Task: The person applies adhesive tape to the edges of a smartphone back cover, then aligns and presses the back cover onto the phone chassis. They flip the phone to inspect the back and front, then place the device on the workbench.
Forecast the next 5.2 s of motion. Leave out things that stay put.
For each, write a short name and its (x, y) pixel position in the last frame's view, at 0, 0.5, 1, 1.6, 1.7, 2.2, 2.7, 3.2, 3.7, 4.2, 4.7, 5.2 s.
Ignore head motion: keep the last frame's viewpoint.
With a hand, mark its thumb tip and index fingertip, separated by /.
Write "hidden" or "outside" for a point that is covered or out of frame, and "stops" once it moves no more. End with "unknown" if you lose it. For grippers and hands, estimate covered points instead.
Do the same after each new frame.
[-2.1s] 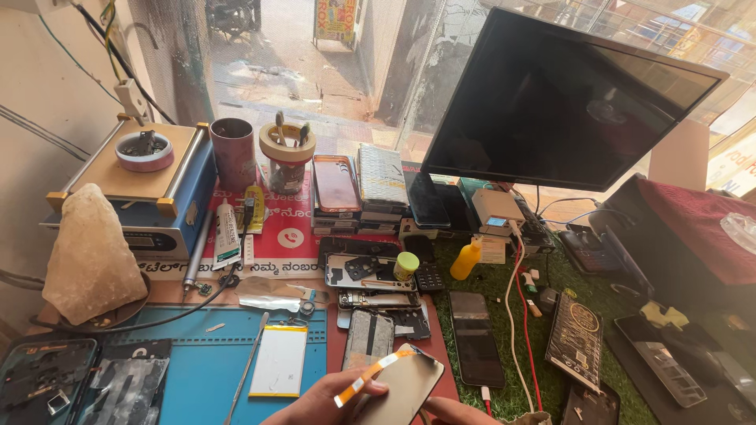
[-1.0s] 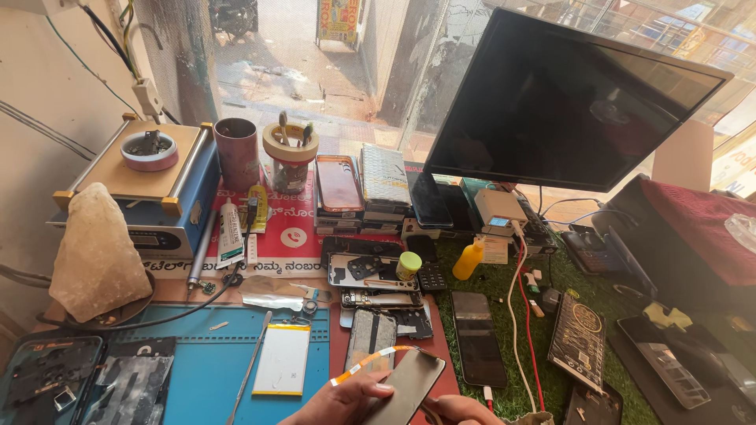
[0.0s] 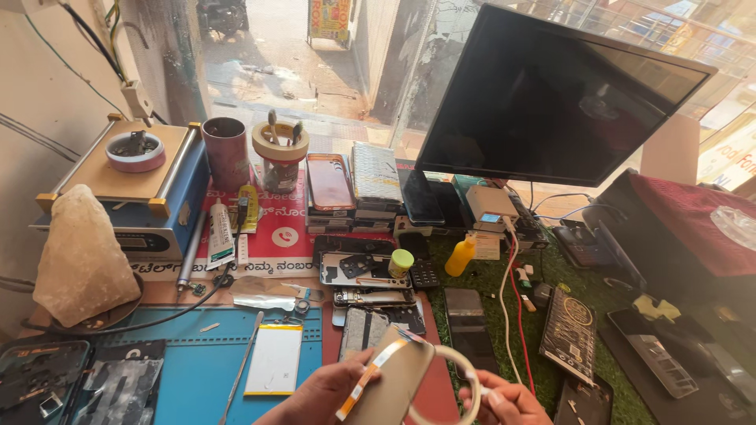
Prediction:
gold-backed phone panel with orange flex cable: (390, 380) (390, 377) (406, 378) (428, 374) (427, 374) (430, 373) (431, 376) stops
thin white adhesive tape roll: (444, 387) (426, 382) (427, 386) (431, 382) (430, 381) (431, 382) (433, 382) (434, 379) hidden hidden hidden hidden
left hand: (370, 363)/(389, 349) (377, 364)/(399, 347) (410, 357)/(420, 355) (431, 349)/(435, 345) (432, 350)/(435, 343) (442, 346)/(430, 337) (449, 347)/(426, 298) (453, 378)/(450, 370) (463, 405)/(460, 383) (460, 405)/(456, 392) (459, 408)/(460, 402) (459, 410)/(461, 405)
right hand: (498, 392)/(485, 393) (454, 403)/(463, 409) (452, 408)/(458, 410) (459, 405)/(463, 401) (460, 403)/(463, 397) (460, 402)/(465, 402) (463, 400)/(467, 400) (461, 400)/(467, 396) (472, 405)/(478, 395) (476, 406)/(480, 402) stops

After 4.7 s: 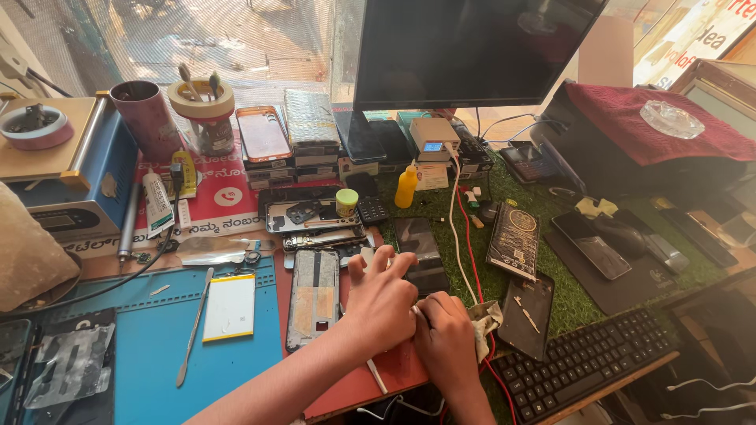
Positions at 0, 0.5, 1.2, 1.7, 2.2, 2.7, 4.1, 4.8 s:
small white tape piece: hidden hidden (448, 294) (447, 303) (429, 307) (430, 317) (398, 278) (407, 283)
left hand: (403, 316)/(404, 311) (402, 317)/(404, 313) (406, 311)/(409, 309) (403, 290)/(398, 291) (423, 308)/(426, 316) (423, 316)/(425, 324) (368, 271)/(355, 252) (386, 273)/(389, 262)
right hand: (416, 311)/(420, 311) (421, 310)/(423, 312) (455, 292)/(440, 291) (465, 306)/(440, 294) (445, 325)/(430, 303) (447, 323)/(431, 303) (399, 279)/(397, 280) (414, 288)/(407, 283)

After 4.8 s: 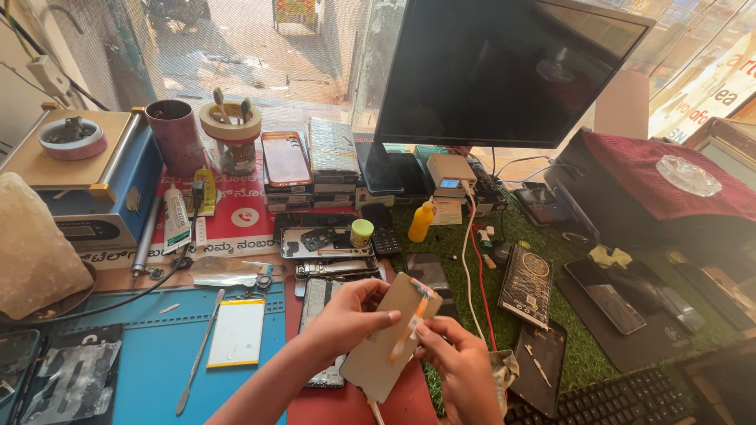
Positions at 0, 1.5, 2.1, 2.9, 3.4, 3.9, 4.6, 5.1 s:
gold-backed phone panel with orange flex cable: (391, 338) (343, 356) (346, 362) (344, 361) stops
small white tape piece: (418, 323) (420, 335) (411, 334) (407, 327) (405, 325) (405, 326) (407, 330) (405, 334)
left hand: (400, 314)/(402, 301) (387, 330)/(384, 335) (394, 350)/(399, 344) (393, 347)/(394, 338) stops
right hand: (425, 330)/(418, 323) (428, 339)/(425, 341) (420, 333)/(414, 343) (415, 329)/(411, 339) stops

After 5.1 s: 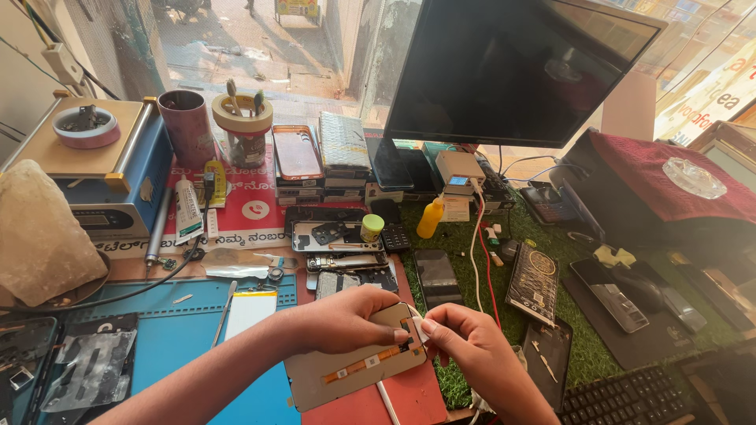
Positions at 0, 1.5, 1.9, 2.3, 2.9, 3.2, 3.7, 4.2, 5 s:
left hand: (406, 342)/(407, 333) (412, 349)/(411, 339) (413, 348)/(409, 337) (410, 341)/(408, 338) (415, 321)/(398, 335) (421, 329)/(400, 336) (418, 329)/(406, 339) (416, 323)/(400, 336) (377, 366)/(376, 347)
right hand: (428, 323)/(421, 336) (426, 332)/(424, 333) (424, 335)/(422, 328) (425, 336)/(423, 326) (438, 339)/(443, 321) (435, 341)/(444, 327) (429, 341)/(434, 329) (432, 338)/(437, 326) (423, 386)/(432, 378)

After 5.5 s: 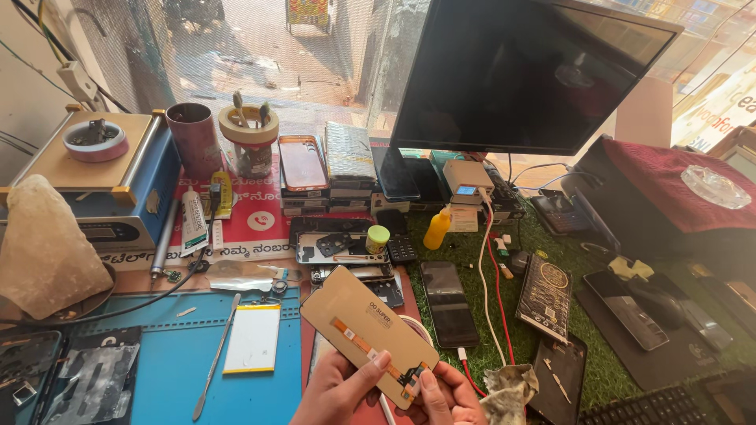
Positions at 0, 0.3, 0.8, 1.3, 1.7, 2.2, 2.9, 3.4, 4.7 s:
gold-backed phone panel with orange flex cable: (370, 336) (374, 337) (406, 364) (469, 363) (464, 366) (466, 368) (468, 367) (474, 359) (464, 297)
gray phone chassis with copper patch: (330, 342) (330, 342) (330, 342) (337, 338) (339, 339) (350, 339) (346, 335) (347, 301) (329, 287)
left hand: (380, 359)/(388, 352) (376, 352)/(381, 337) (399, 393)/(413, 365) (323, 305)/(306, 301) (324, 304)/(309, 289) (340, 305)/(336, 294) (329, 302)/(340, 309) (318, 274)/(345, 268) (312, 271)/(330, 256)
right hand: (431, 371)/(434, 364) (431, 373)/(425, 369) (455, 380)/(406, 367) (503, 388)/(457, 364) (498, 387)/(454, 362) (497, 385)/(455, 358) (503, 386)/(463, 355) (513, 389)/(472, 349) (479, 310)/(482, 290)

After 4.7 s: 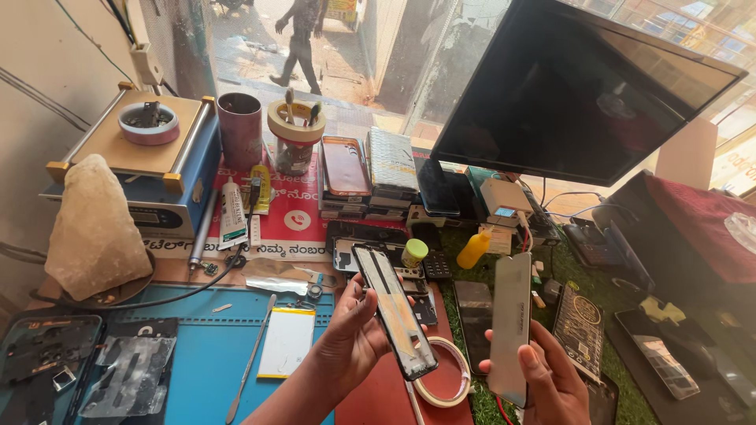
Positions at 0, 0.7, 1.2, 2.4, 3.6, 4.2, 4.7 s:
gold-backed phone panel with orange flex cable: (510, 328) (514, 334) (509, 328) (521, 323) (478, 336) (469, 328) (463, 327)
gray phone chassis with copper patch: (395, 312) (392, 316) (398, 323) (410, 332) (408, 333) (401, 315) (397, 310)
left hand: (371, 289)/(382, 272) (379, 298)/(382, 274) (383, 308)/(372, 267) (395, 313)/(379, 277) (397, 316)/(352, 267) (381, 296)/(341, 271) (378, 297)/(352, 261)
right hand: (530, 346)/(527, 323) (525, 363)/(532, 331) (513, 355)/(525, 322) (504, 346)/(534, 320) (454, 355)/(494, 327) (441, 351)/(483, 325) (431, 353)/(477, 326)

